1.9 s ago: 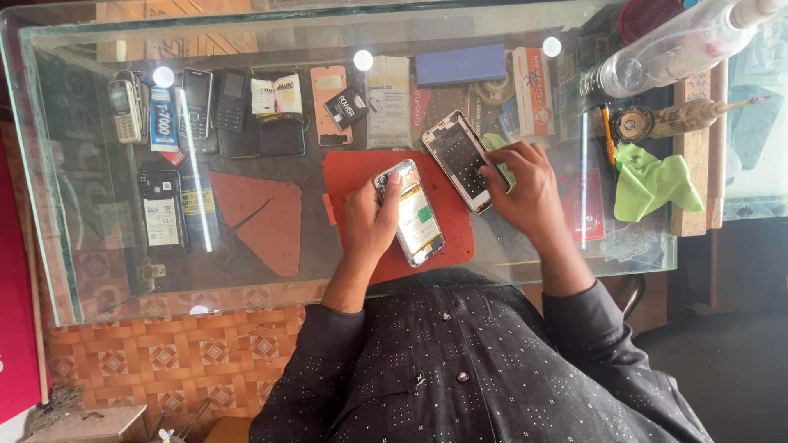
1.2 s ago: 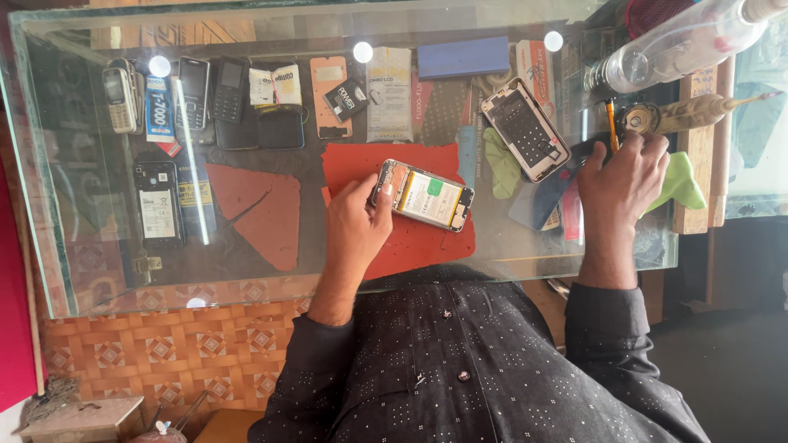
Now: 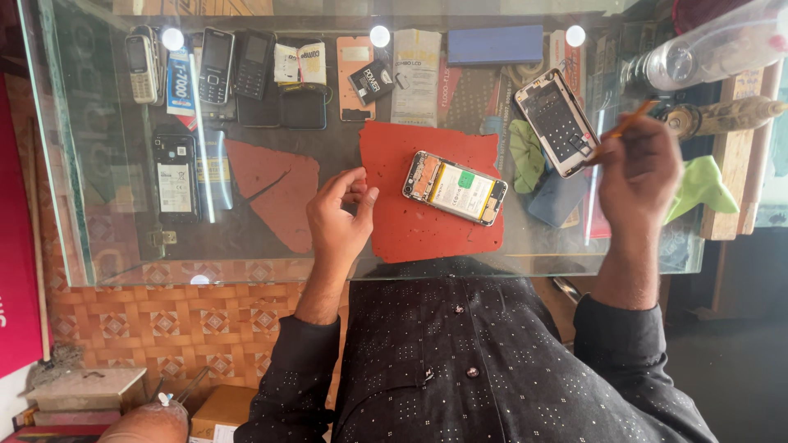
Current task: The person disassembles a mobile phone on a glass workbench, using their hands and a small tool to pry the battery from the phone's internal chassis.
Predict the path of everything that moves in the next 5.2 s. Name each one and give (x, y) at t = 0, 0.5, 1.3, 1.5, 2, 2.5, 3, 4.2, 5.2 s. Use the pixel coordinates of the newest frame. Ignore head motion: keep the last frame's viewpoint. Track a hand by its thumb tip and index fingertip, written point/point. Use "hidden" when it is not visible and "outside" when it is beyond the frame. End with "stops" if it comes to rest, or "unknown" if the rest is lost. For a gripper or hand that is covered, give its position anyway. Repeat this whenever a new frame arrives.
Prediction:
opened smartphone chassis with battery: (454, 188) (486, 190) (454, 179) stops
small orange screwdriver: (622, 128) (540, 163) (457, 194) (457, 195) (460, 192) (446, 195) (444, 195) (435, 191) (481, 168)
red rubber work mat: (432, 192) (465, 193) (444, 192) stops
left hand: (374, 188)/(363, 170) (458, 223)/(472, 151) (422, 211)/(414, 170) (422, 211)/(415, 173) (424, 209)/(416, 174) (426, 208)/(414, 175) (423, 207)/(413, 172) (421, 207)/(413, 173) (442, 207)/(433, 185)
right hand: (611, 140)/(621, 129) (530, 177)/(583, 144) (452, 207)/(477, 193) (453, 207)/(478, 193) (453, 202)/(478, 190) (432, 203)/(454, 189) (433, 200)/(441, 188) (443, 199)/(442, 185) (473, 180)/(507, 143)

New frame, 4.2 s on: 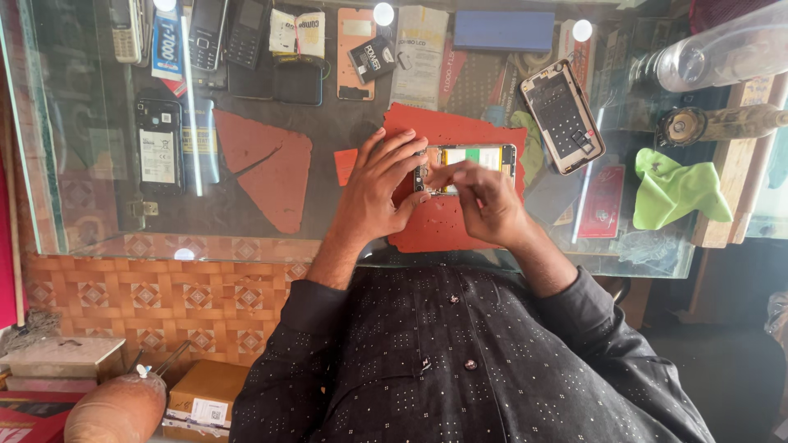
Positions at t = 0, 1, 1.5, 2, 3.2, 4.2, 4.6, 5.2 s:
small orange screwdriver: (448, 178) (497, 158) (636, 120) (617, 113) (445, 177) (444, 169) (453, 159) (433, 227)
left hand: (429, 194)/(424, 158) (452, 196)/(445, 172) (441, 162)/(431, 138) (424, 175)/(414, 147) (421, 181)/(419, 148) (421, 182)/(419, 148) (423, 180)/(420, 147) (423, 177)/(416, 167)
right hand: (454, 188)/(457, 174) (486, 170)/(528, 134) (613, 121)/(631, 115) (585, 118)/(599, 107) (438, 186)/(453, 166) (446, 179)/(456, 160) (445, 171)/(458, 147) (449, 181)/(449, 172)

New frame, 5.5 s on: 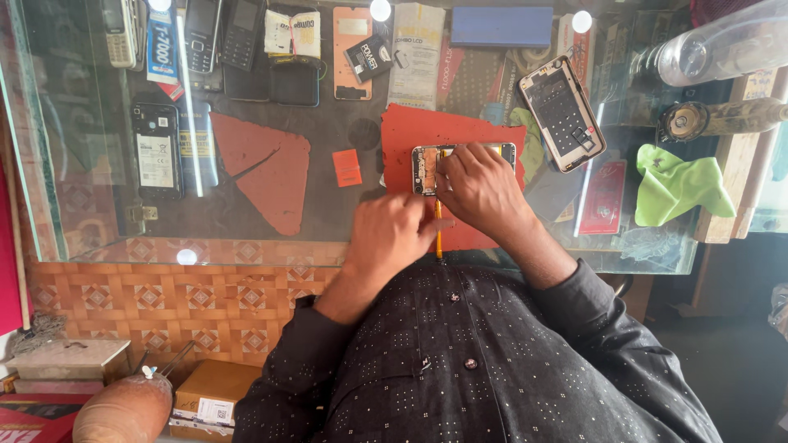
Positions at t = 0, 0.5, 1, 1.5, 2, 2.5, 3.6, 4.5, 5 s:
small orange screwdriver: (438, 228) (434, 212) (429, 206) (442, 205) (504, 156) (473, 142) (483, 134) (500, 132) (499, 133)
left hand: (452, 222)/(422, 214) (438, 225)/(420, 232) (434, 222)/(423, 222) (441, 215)/(437, 220) (430, 184)/(415, 152) (433, 190)/(425, 154) (427, 186)/(429, 146) (455, 187)/(440, 164) (442, 193)/(438, 163)
right hand: (441, 176)/(452, 172) (454, 162)/(469, 158) (593, 120)/(591, 126) (545, 159)/(540, 148) (472, 154)/(473, 137) (462, 163)/(499, 122) (462, 149)/(510, 110) (482, 143)/(538, 108) (480, 144)/(535, 107)

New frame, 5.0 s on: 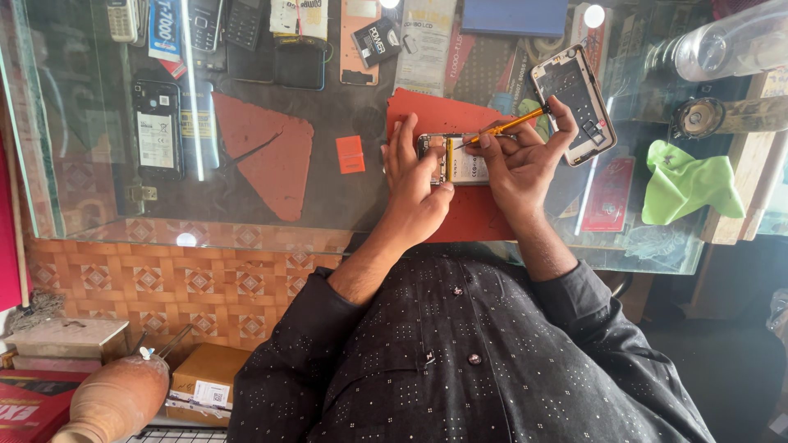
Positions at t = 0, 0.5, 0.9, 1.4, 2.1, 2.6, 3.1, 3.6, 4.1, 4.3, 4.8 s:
opened smartphone chassis with battery: (468, 159) (469, 158) (468, 158) (471, 163) (450, 153) (383, 171) (399, 150) (406, 158) (439, 173) (437, 173) (443, 180)
small orange screwdriver: (508, 126) (508, 125) (535, 128) (611, 125) (621, 111) (472, 198) (456, 207) (522, 162) (600, 108) (554, 106) (548, 124)
left hand: (448, 186)/(444, 155) (443, 173)/(456, 155) (447, 188)/(444, 175) (446, 196)/(429, 139) (413, 138)/(408, 110) (355, 124)/(376, 103) (349, 123)/(399, 94) (340, 125)/(411, 97) (394, 133)/(459, 126) (398, 135)/(461, 131) (413, 141)/(458, 121)
right hand: (488, 136)/(547, 99) (488, 136)/(545, 99) (518, 143)/(576, 98) (608, 135)/(608, 125) (620, 116)/(622, 97) (471, 207)/(472, 196) (451, 211)/(475, 199) (490, 177)/(508, 169) (592, 113)/(597, 103) (562, 118)/(562, 109) (451, 175)/(454, 161)

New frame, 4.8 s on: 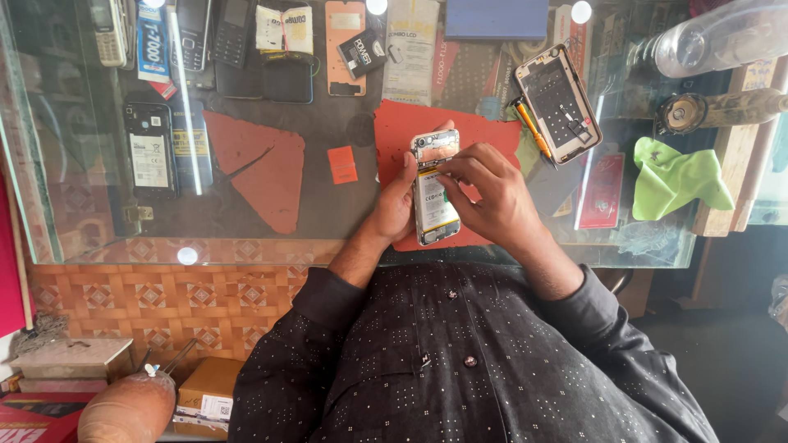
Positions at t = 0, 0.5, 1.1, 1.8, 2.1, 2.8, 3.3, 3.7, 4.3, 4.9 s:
opened smartphone chassis with battery: (436, 187) (438, 195) (431, 180) (432, 173) stops
left hand: (404, 151)/(447, 129) (416, 158)/(456, 136) (390, 142)/(447, 120) (387, 141)/(442, 121) (389, 141)/(439, 119) (389, 143)/(438, 119) (390, 142)/(439, 120) (389, 148)/(435, 123) (445, 161)/(437, 126) (445, 158)/(440, 125)
right hand: (442, 182)/(444, 169) (437, 184)/(446, 169) (459, 179)/(468, 172) (446, 188)/(459, 174) (451, 182)/(455, 177) (455, 188)/(457, 175) (441, 189)/(456, 186) (457, 176)/(466, 167) (455, 176)/(467, 178) (464, 174)/(475, 173)

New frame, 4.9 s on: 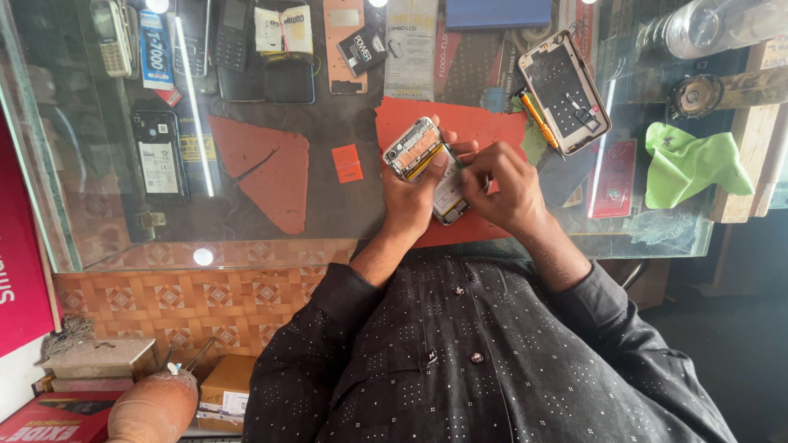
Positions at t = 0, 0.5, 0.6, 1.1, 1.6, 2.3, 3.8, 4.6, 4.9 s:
left hand: (443, 156)/(437, 122) (428, 146)/(439, 111) (427, 143)/(438, 109) (431, 140)/(441, 106) (447, 143)/(444, 110) (446, 140)/(450, 110) (440, 147)/(439, 116) (437, 141)/(435, 109) (434, 138)/(433, 105)
right hand: (464, 171)/(475, 170) (465, 161)/(468, 154) (462, 160)/(466, 151) (461, 147)/(475, 142) (458, 144)/(476, 137) (463, 152)/(477, 137) (466, 167)/(476, 157) (466, 158)/(479, 147) (467, 172)/(480, 162)

